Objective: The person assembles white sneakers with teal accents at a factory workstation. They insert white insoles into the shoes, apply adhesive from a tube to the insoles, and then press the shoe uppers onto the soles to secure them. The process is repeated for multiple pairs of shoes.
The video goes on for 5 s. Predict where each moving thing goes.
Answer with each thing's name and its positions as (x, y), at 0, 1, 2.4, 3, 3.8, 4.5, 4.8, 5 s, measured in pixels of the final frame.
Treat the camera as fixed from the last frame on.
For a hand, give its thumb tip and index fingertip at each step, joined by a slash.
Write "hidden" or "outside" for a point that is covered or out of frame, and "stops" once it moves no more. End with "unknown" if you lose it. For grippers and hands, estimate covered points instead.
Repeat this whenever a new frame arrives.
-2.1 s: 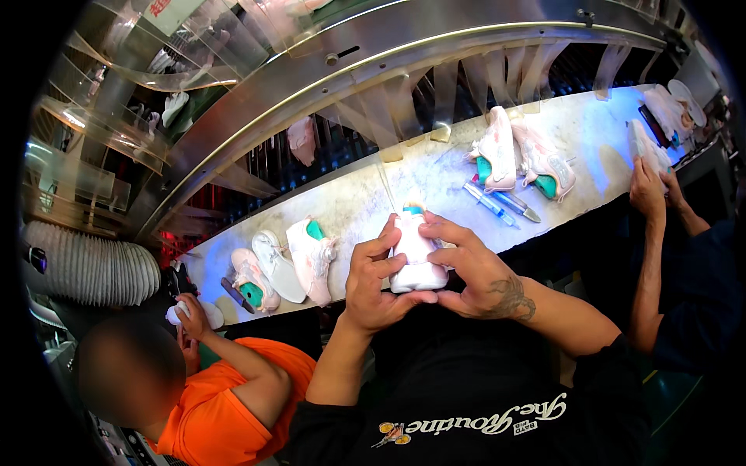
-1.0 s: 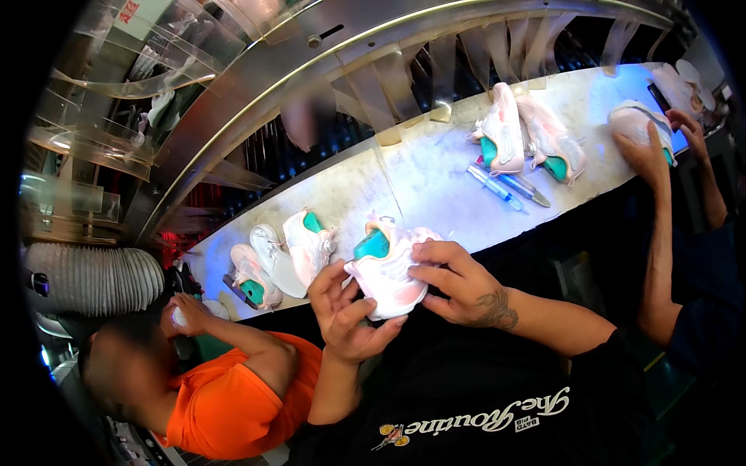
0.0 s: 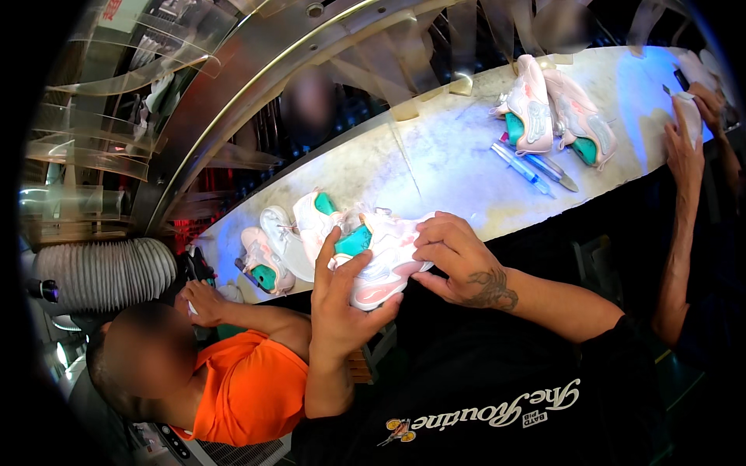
pink and white sneaker with teal last: (385, 256) (398, 257) (483, 248) (420, 206) (422, 212) (414, 220) stops
blue utility knife with pink end: (550, 169) (550, 169) (550, 169) (536, 163) (483, 188) (505, 186) (514, 185) (457, 207)
left hand: (395, 295)/(367, 253) (404, 299)/(384, 257) (498, 311)/(463, 227) (407, 236)/(398, 188) (445, 244)/(403, 195) (448, 238)/(406, 199) stops
right hand: (420, 280)/(415, 253) (426, 280)/(416, 218) (481, 282)/(500, 180) (542, 173)/(550, 163) (478, 160)/(474, 164) (474, 174)/(482, 195) (500, 170)/(505, 180) (442, 230)/(448, 164)

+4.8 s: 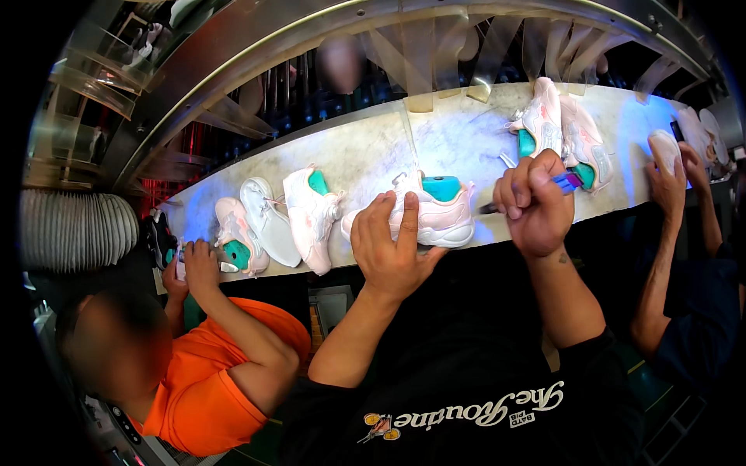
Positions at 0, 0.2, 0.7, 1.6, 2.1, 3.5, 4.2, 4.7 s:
pink and white sneaker with teal last: (417, 213) (418, 211) (415, 208) (408, 211) (425, 211) (409, 226) (424, 210) (440, 246)
blue utility knife with pink end: (539, 192) (470, 206) (456, 197) (454, 199) (474, 209) (488, 192) stops
left hand: (442, 239)/(413, 193) (439, 235)/(412, 193) (431, 236)/(407, 191) (400, 238)/(389, 194) (416, 239)/(398, 189) (436, 252)/(409, 203) (450, 241)/(432, 189) (443, 294)/(417, 185)
right hand: (523, 177)/(524, 187) (446, 227)/(463, 163) (427, 234)/(444, 171) (429, 241)/(443, 170) (453, 250)/(451, 171) (428, 271)/(416, 204) (437, 244)/(442, 195) (453, 290)/(428, 190)

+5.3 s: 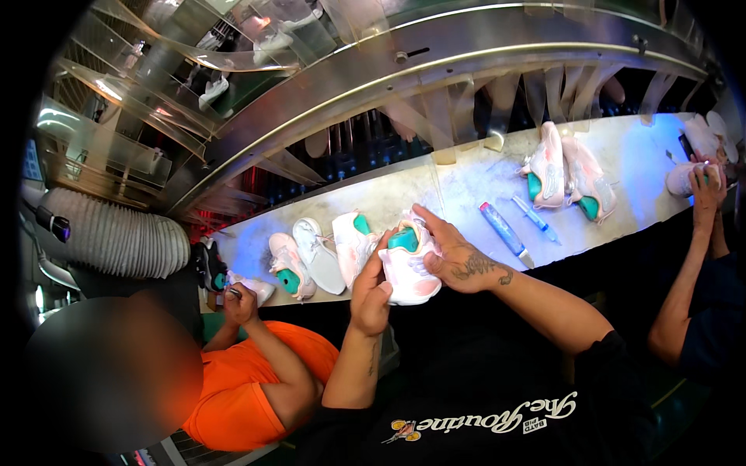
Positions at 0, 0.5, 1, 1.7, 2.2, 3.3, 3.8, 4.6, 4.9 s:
pink and white sneaker with teal last: (410, 261) (422, 231) (408, 231) (479, 220) hidden hidden hidden hidden hidden
blue utility knife with pink end: (505, 233) (506, 225) (515, 220) (516, 224) stops
pink shoe upper with teal last: hidden hidden hidden hidden hidden hidden (414, 216) (431, 266) (434, 268)
white shoe sole: hidden hidden hidden outside outside outside outside outside (482, 185)
left hand: (386, 279)/(391, 231) (416, 272)/(388, 241) (391, 247)/(380, 223) (447, 290)/(426, 246) (451, 268)/(440, 254) (513, 100)/(497, 91) (429, 263)/(395, 227) (452, 299)/(457, 291) (449, 303)/(452, 300)
right hand: (415, 267)/(414, 211) (499, 242)/(496, 227) (510, 238)/(504, 220) (496, 246)/(504, 217) unknown

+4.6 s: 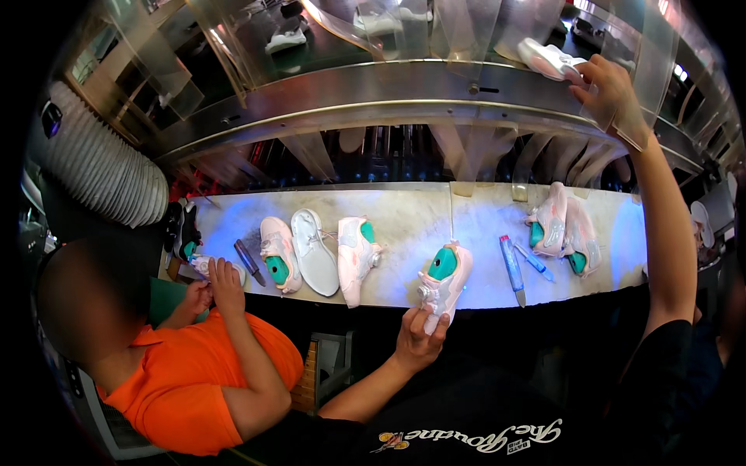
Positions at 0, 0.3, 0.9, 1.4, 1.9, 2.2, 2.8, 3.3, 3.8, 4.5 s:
pink shoe upper with teal last: (444, 283) (444, 287) (438, 287) (435, 265) (443, 276) (470, 285) stops
white shoe sole: (550, 61) (505, 220) (474, 275) (475, 274) (475, 274) (475, 274) (463, 280) (462, 281) (460, 282) (457, 288)
left hand: (436, 322)/(448, 314) (430, 326)/(440, 323) (417, 317)/(397, 295) (505, 271)/(514, 261) (418, 320)/(396, 295) (428, 297)/(424, 276) (436, 267)/(437, 260) (435, 285)/(436, 279) (436, 284)/(439, 275) (436, 280)/(436, 272)
right hand: (573, 87)/(576, 71) (501, 256)/(514, 240) (481, 307)/(489, 286) (494, 308)/(500, 296) (508, 290)/(517, 271) (496, 283)/(499, 264) (458, 281)/(458, 274) (459, 281)/(459, 272) (456, 281)/(456, 273) (453, 282)/(453, 277)

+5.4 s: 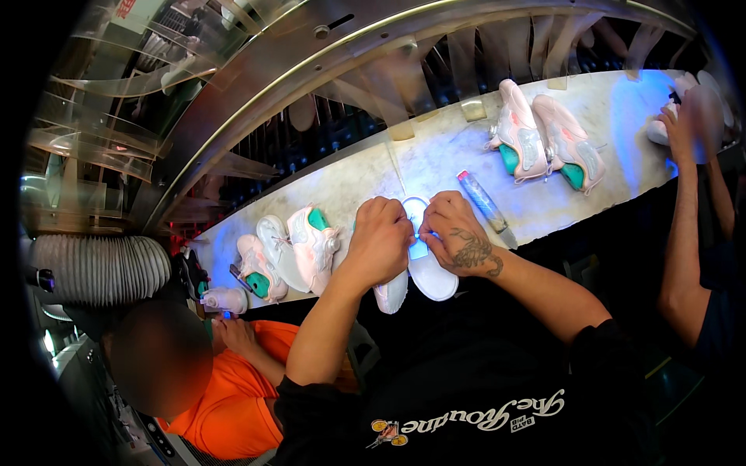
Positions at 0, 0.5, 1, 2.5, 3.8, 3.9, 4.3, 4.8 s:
pink shoe upper with teal last: (389, 273) (389, 273) (389, 273) (389, 273) (363, 262) (354, 292) (382, 313) (412, 315)
white shoe sole: (428, 248) (427, 246) (426, 243) (429, 245) (419, 244) (417, 286) (430, 330) (440, 347)
left hand: (409, 241)/(409, 237) (411, 241)/(409, 233) (409, 241)/(411, 230) (415, 232)/(411, 229) (387, 297)/(363, 289) (382, 305)/(361, 289) (418, 322)/(410, 288) (449, 353)/(430, 342)
right hand: (426, 237)/(427, 233) (442, 251)/(436, 233) (429, 226)/(438, 220) (429, 236)/(432, 230) (443, 295)/(437, 287) (438, 310)/(429, 303) (452, 325)/(442, 316) (455, 348)/(455, 336)

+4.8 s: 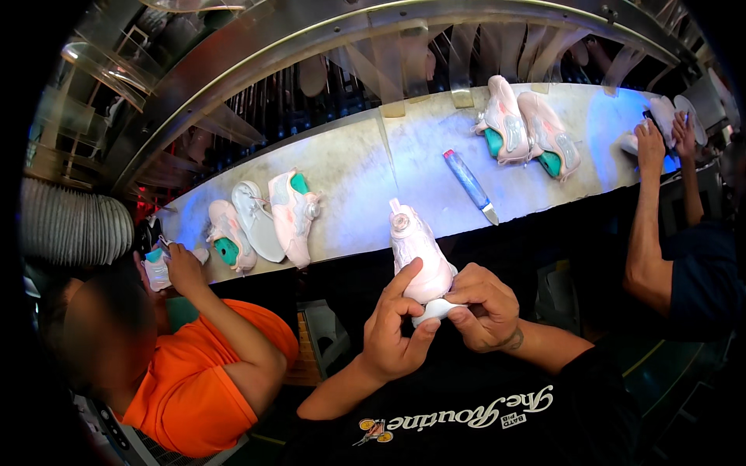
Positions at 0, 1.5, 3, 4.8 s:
pink shoe upper with teal last: (417, 253) (423, 246) (438, 226) (454, 226)
white shoe sole: (434, 308) (426, 295) (456, 263) (469, 260)
left hand: (438, 321)/(417, 310) (441, 303)/(415, 280) (458, 275)/(428, 266) (453, 265)/(430, 249)
right hand: (446, 311)/(447, 298) (450, 287)/(460, 257) (469, 269)/(462, 235) (475, 281)/(471, 241)

